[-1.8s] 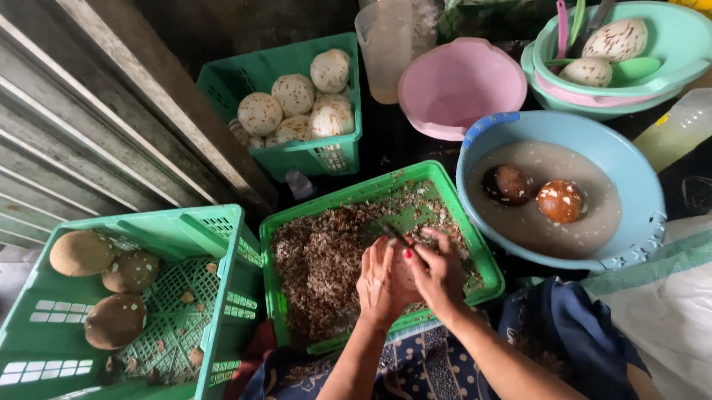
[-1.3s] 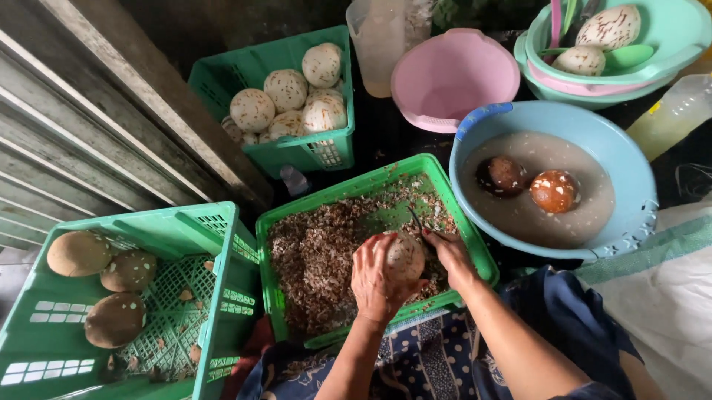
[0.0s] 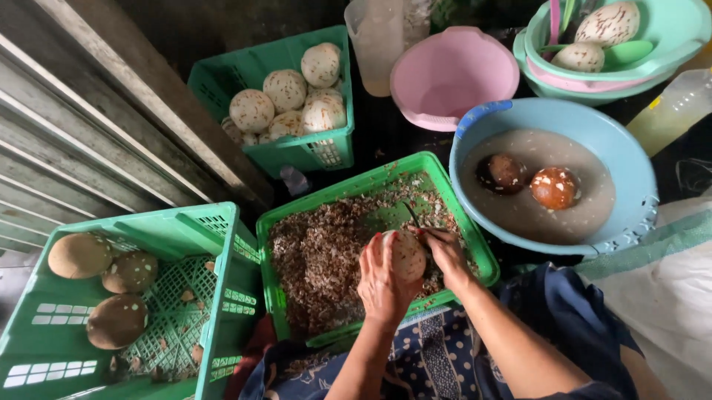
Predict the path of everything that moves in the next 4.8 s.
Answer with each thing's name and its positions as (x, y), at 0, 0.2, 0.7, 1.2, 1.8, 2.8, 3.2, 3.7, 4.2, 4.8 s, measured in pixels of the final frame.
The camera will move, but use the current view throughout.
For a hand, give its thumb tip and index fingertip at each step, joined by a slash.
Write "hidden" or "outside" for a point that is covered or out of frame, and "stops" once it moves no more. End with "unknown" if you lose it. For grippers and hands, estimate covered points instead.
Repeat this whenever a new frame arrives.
dark metal peeling knife: (416, 221) (395, 232) (388, 251) (414, 215) (409, 218) (378, 247) (375, 244) (426, 220) (382, 245) (436, 216)
left hand: (418, 287)/(391, 236) (415, 280)/(383, 227) (404, 266)/(391, 233) (420, 287)/(393, 236) (421, 278)/(395, 231) (418, 276)/(394, 233) (419, 274)/(393, 231) (421, 281)/(385, 230) stops
right hand: (412, 229)/(408, 232) (402, 248)/(399, 240) (397, 252)/(395, 244) (413, 227)/(408, 226) (407, 236)/(403, 236) (392, 250)/(390, 239) (389, 248)/(390, 242) (423, 233)/(421, 232) (396, 251)/(399, 243) (432, 227)/(428, 229)

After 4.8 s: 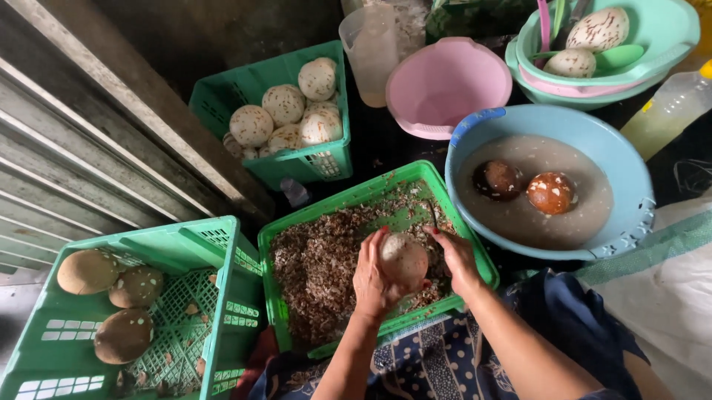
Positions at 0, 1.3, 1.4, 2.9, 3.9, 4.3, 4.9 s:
peeled white coconut: (403, 260) (495, 210) (491, 209) (507, 215) (502, 226) (506, 204) (272, 99)
dark metal peeling knife: (434, 221) hidden hidden hidden hidden hidden (516, 225)
left hand: (424, 284)/(387, 230) (505, 225)/(516, 191) (504, 222)/(509, 187) (527, 192)/(508, 173) (504, 248)/(523, 199) (511, 230)/(510, 181) (282, 96)/(261, 117)
right hand: (429, 231)/(426, 234) (535, 234)/(533, 243) (533, 235)/(532, 246) (531, 233)/(530, 243) (534, 231)/(531, 244) (529, 220)/(532, 228) (532, 222)/(531, 235)

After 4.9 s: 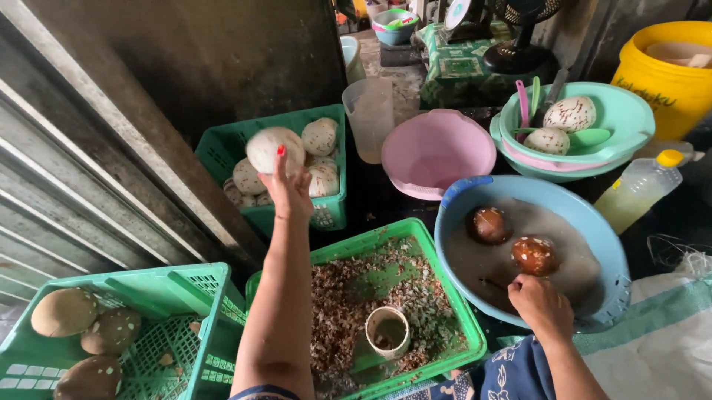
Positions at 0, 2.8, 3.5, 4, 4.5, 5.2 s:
peeled white coconut: (275, 151) (231, 162) stops
brown coconut: (89, 381) (132, 396) (262, 324) (383, 337) (374, 343) (366, 340)
dark metal peeling knife: (501, 287) hidden (499, 286) (522, 263) (394, 289) (414, 289)
left hand: (286, 156)/(264, 171) (164, 390)/(150, 373) (285, 326)/(260, 283) (393, 372)/(371, 300) (407, 366)/(363, 311) (389, 368)/(340, 317)
right hand: (516, 285)/(515, 297) (528, 268)/(530, 273) (514, 284)/(511, 289) (532, 274)/(532, 273) (401, 298)/(400, 303) (418, 301)/(418, 303)

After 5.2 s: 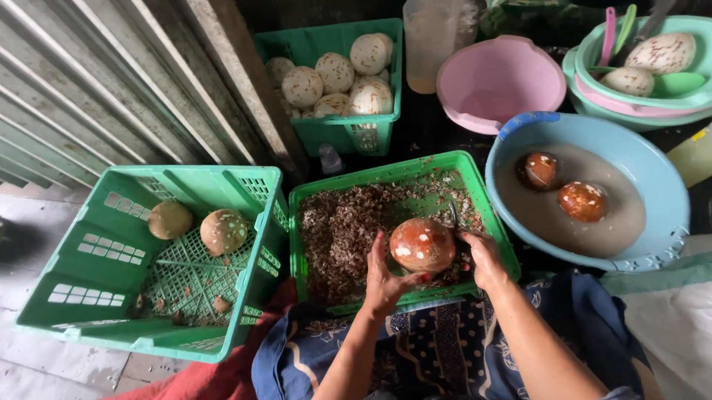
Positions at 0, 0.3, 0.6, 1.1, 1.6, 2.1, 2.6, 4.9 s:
dark metal peeling knife: (455, 219) (446, 226) (443, 222) (443, 221) (429, 210) (400, 223) (412, 226) hidden
left hand: (430, 279)/(385, 231) (431, 285)/(396, 232) (435, 277)/(394, 228) (442, 284)/(407, 220) (444, 274)/(415, 219) (440, 267)/(412, 221) (437, 262)/(414, 222) (524, 302)/(539, 290)
right hand: (458, 230)/(457, 232) (453, 245)/(445, 247) (454, 240)/(442, 238) (447, 235)/(439, 236) (432, 222)/(428, 223) (416, 233)/(418, 231) (419, 240)/(416, 228) unknown

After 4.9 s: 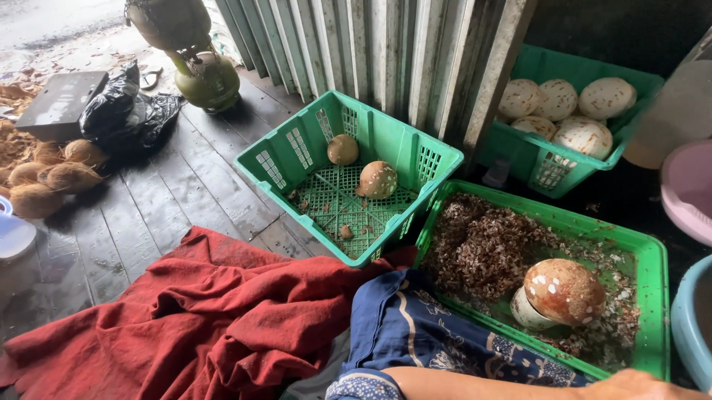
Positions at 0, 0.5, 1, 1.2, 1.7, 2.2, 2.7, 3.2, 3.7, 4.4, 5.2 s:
dark metal peeling knife: hidden hidden (643, 166) (643, 158) (618, 205) (639, 220) outside (602, 269) (608, 260) (582, 264) (580, 259)

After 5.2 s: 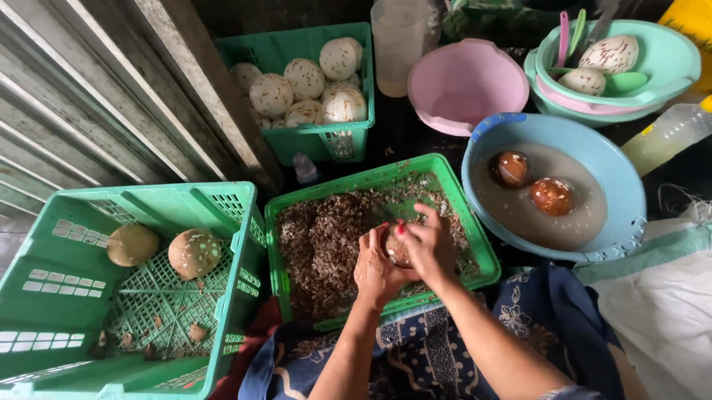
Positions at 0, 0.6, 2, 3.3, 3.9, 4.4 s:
dark metal peeling knife: (394, 219) (403, 205) (407, 204) (389, 213) (390, 242) (386, 237)
left hand: (416, 266)/(388, 228) (425, 278)/(391, 228) (422, 273)/(392, 223) (423, 275)/(390, 224) (406, 267)/(389, 225) (407, 272)/(388, 231)
right hand: (392, 225)/(398, 220) (403, 209)/(400, 211) (405, 213)/(400, 213) (393, 219)/(393, 218) (395, 248)/(393, 238) (392, 241)/(392, 236)

